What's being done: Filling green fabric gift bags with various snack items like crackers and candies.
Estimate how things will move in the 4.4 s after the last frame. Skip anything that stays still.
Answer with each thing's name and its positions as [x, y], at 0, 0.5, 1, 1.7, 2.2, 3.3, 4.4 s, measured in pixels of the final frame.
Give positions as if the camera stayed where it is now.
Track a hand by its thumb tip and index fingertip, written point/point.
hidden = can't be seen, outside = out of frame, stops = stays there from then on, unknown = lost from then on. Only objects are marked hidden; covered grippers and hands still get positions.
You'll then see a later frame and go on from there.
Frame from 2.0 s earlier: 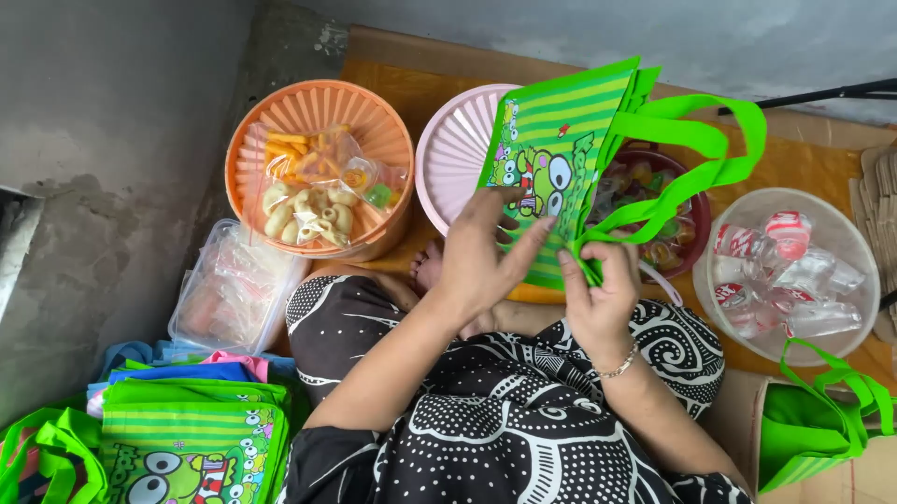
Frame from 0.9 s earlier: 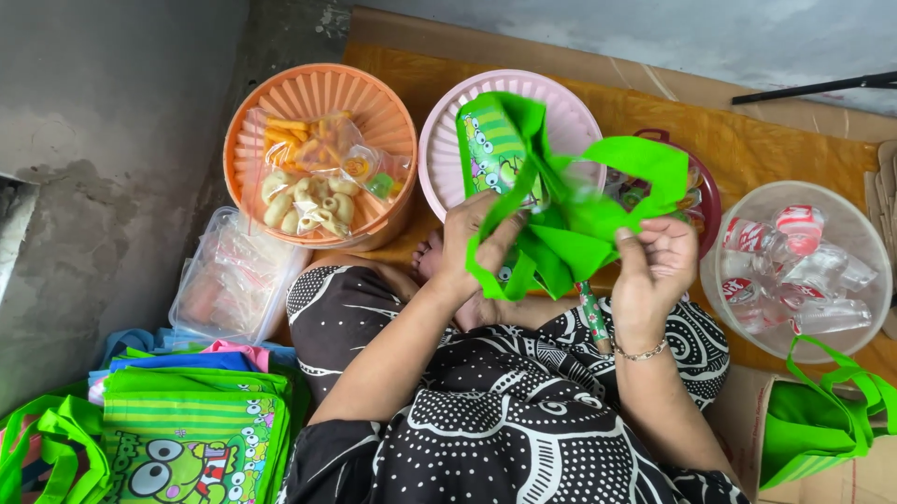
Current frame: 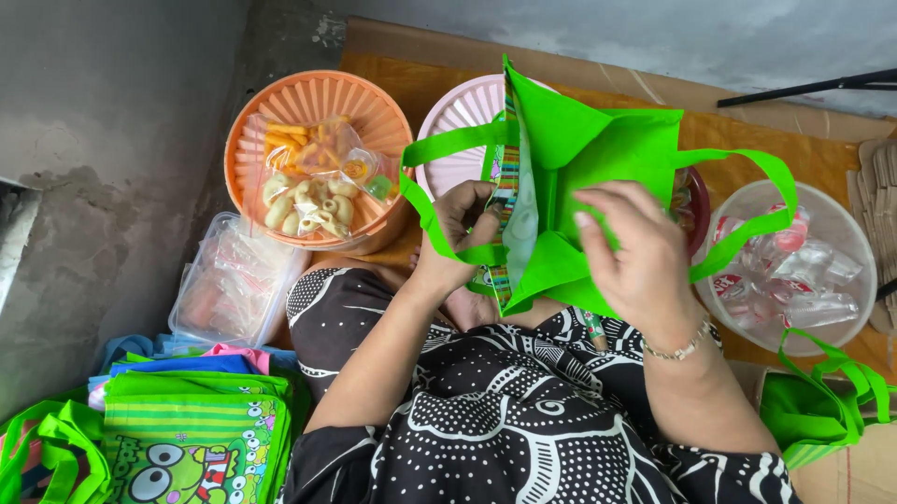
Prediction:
green frog-print gift bag: [582, 189] [565, 173] [519, 164] [507, 124] [501, 44] [668, 3] outside
feather duster: [594, 325] [594, 325] [594, 325] [649, 171] [677, 200] [714, 129] [640, 121]
left hand: [499, 207]/[509, 194] [385, 162]/[393, 163] [411, 170]/[411, 121] [442, 154]/[431, 89] [464, 27]/outside [576, 102]/[585, 125] [534, 88]/[563, 59]
right hand: [590, 211]/[572, 198] [546, 169]/[567, 122] [685, 258]/[680, 257] [651, 297]/[645, 284] [729, 394]/[706, 383] [662, 209]/[649, 220] [635, 199]/[618, 194]

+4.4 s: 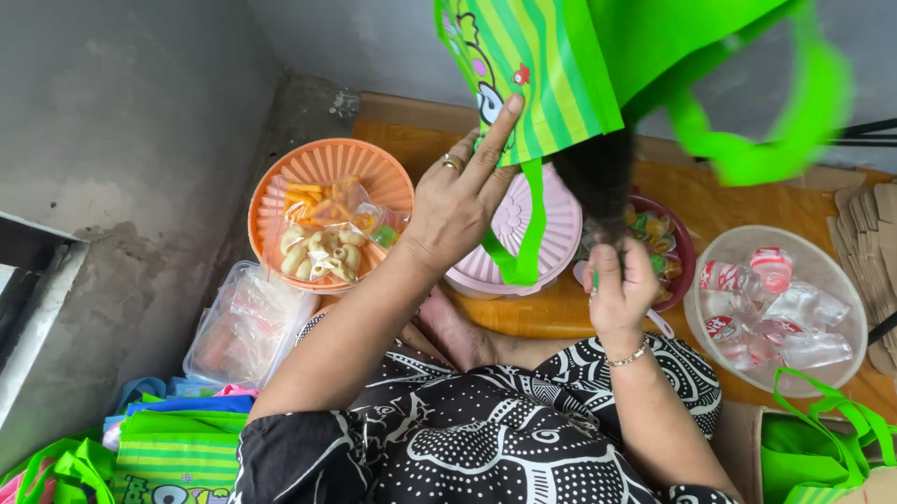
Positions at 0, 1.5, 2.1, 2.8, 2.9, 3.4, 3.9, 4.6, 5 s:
green frog-print gift bag: [589, 70] [498, 151] [511, 200] [540, 221] [535, 219] [550, 220] [512, 206] [534, 213] [526, 238]
feather duster: [600, 182] [583, 312] [497, 327] stops
left hand: [504, 159]/[527, 136] [443, 119]/[428, 66] [453, 213]/[419, 130] [421, 265]/[412, 183] [442, 265]/[425, 186] [482, 269]/[465, 175] [385, 243]/[375, 153] [462, 255]/[424, 166] [470, 223]/[456, 166]
right hand: [609, 247]/[595, 243] [584, 313]/[584, 313] [626, 274]/[653, 209] [622, 185]/[628, 194] [605, 189]/[607, 175] [505, 227]/[484, 219] [581, 257]/[558, 201] [558, 215]/[557, 206] [456, 447]/[450, 437]

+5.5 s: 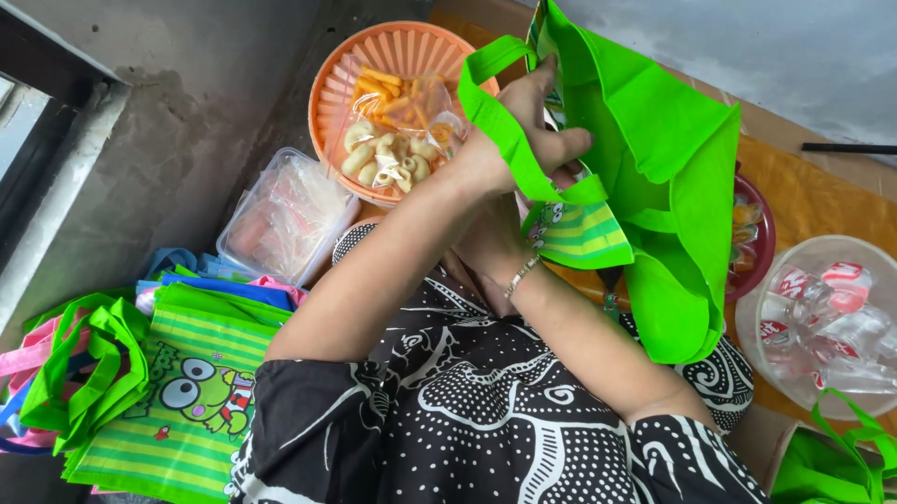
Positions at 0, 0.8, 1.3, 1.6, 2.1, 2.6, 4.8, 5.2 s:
green frog-print gift bag: [638, 182] [637, 176] [631, 167] [646, 188] [638, 179] [627, 168] [632, 177] [644, 206]
zip packet of jelly cups: [435, 123] [581, 150] [737, 179] [788, 166] [632, 125] [575, 132] [566, 130] [566, 130]
zip packet of white crackers: [387, 158] [387, 158] [387, 158] [387, 158] [387, 158] [387, 158] [762, 184] [627, 169]
left hand: [589, 136]/[584, 63] [564, 136]/[575, 72] [582, 186]/[600, 61] [581, 196]/[609, 83] [572, 190]/[606, 117] [559, 180]/[595, 116] [558, 171]/[569, 79] [542, 186]/[556, 89]
right hand: [459, 229]/[463, 221] [482, 201]/[480, 193] [744, 219]/[738, 177] [805, 173]/[729, 166] [675, 116]/[662, 113] [570, 156]/[587, 143] [758, 245]/[719, 201] [643, 187]/[646, 181]

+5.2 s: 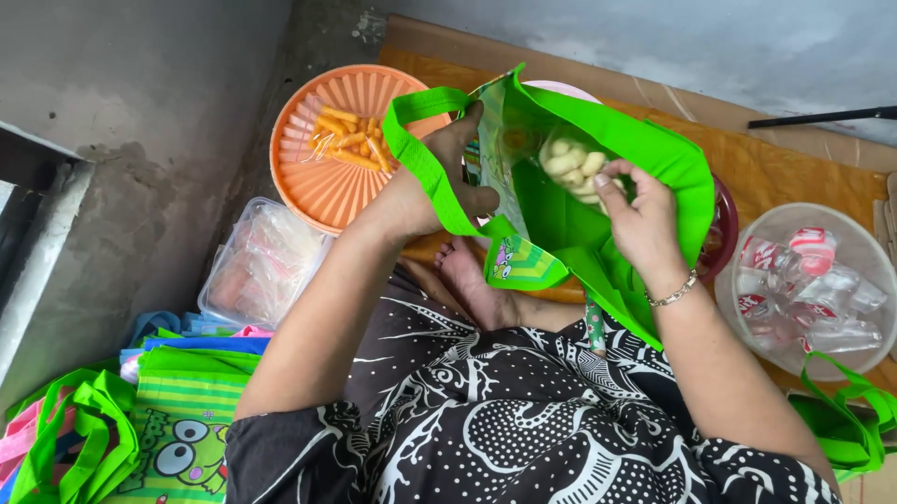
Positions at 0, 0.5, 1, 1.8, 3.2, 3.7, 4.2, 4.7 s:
green frog-print gift bag: [589, 203] [578, 187] [569, 186] [558, 190] [547, 179] [546, 179] [558, 183] [556, 183]
zip packet of orange snack sticks: [352, 139] [352, 139] [352, 139] [352, 139] [508, 191] [505, 174] [518, 164] [518, 164]
left hand: [490, 199]/[490, 106] [495, 192]/[520, 117] [488, 192]/[506, 126] [462, 175]/[470, 113] [455, 192]/[449, 89] [450, 190]/[449, 93] [456, 190]/[454, 102] [457, 199]/[449, 112]
right hand: [594, 183]/[596, 177] [557, 188]/[598, 170] [583, 196]/[596, 155] [367, 242]/[380, 242] [509, 231]/[523, 190] [508, 236]/[532, 175] [795, 289]/[818, 281] [739, 308]/[775, 304]

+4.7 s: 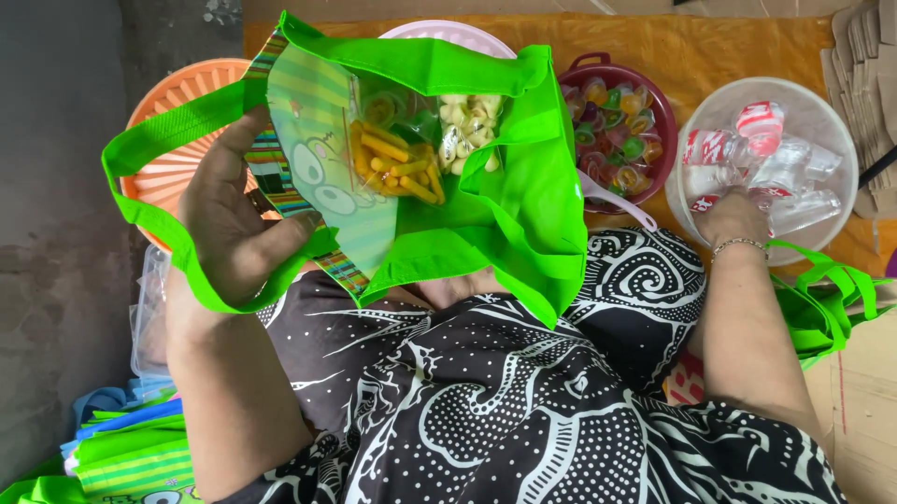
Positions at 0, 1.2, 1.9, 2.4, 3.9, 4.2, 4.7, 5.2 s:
green frog-print gift bag: [428, 161] [423, 171] [408, 186] [416, 143] [432, 149] [439, 142] [427, 161] [470, 137]
sealed plastic water cup: [712, 207] [823, 158] [392, 218] [441, 142] [362, 211] stops
left hand: [313, 217]/[268, 115] [307, 224]/[265, 122] [326, 282]/[289, 153] [323, 176]/[278, 24] [288, 172]/[304, 148] [344, 272]/[314, 239] [115, 186]/[66, 171] [283, 172]/[155, 99]
right hand: [695, 213]/[732, 198] [851, 185]/[820, 154] [414, 248]/[408, 166] [453, 166]/[444, 97] [490, 201]/[497, 145] [504, 226]/[563, 171] [583, 209]/[599, 208] [684, 166]/[686, 160]

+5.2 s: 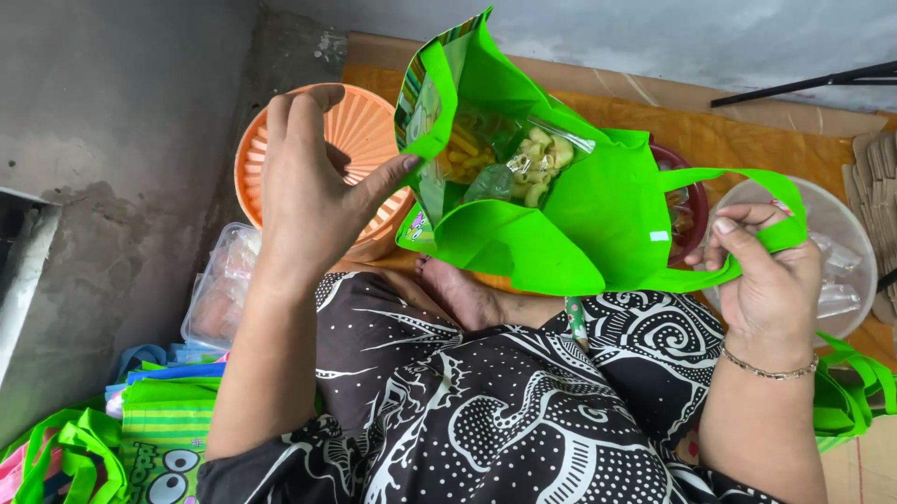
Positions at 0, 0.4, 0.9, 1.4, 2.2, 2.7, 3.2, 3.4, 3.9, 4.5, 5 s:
green frog-print gift bag: [540, 175] [552, 168] [523, 182] [517, 174] [518, 164] [520, 162] [523, 144] [521, 147] [520, 165] [508, 151] [509, 163]
left hand: [416, 163]/[343, 95] [420, 179]/[393, 163] [358, 98]/[324, 113] [422, 109]/[414, 106] [498, 122]/[496, 130] [507, 134]/[497, 145] [515, 155]/[510, 147] [515, 169]/[517, 153] [504, 108]/[492, 123] [536, 224]/[431, 124] [484, 255]/[403, 177]
right hand: [722, 223]/[724, 219] [845, 255]/[865, 245] [652, 250]/[667, 233] [632, 275]/[681, 294] [531, 146]/[576, 170] [529, 139]/[537, 139] [532, 153]/[527, 158] [540, 162]/[543, 177] [583, 140]/[562, 137] [563, 97]/[539, 77] [595, 111]/[598, 41]

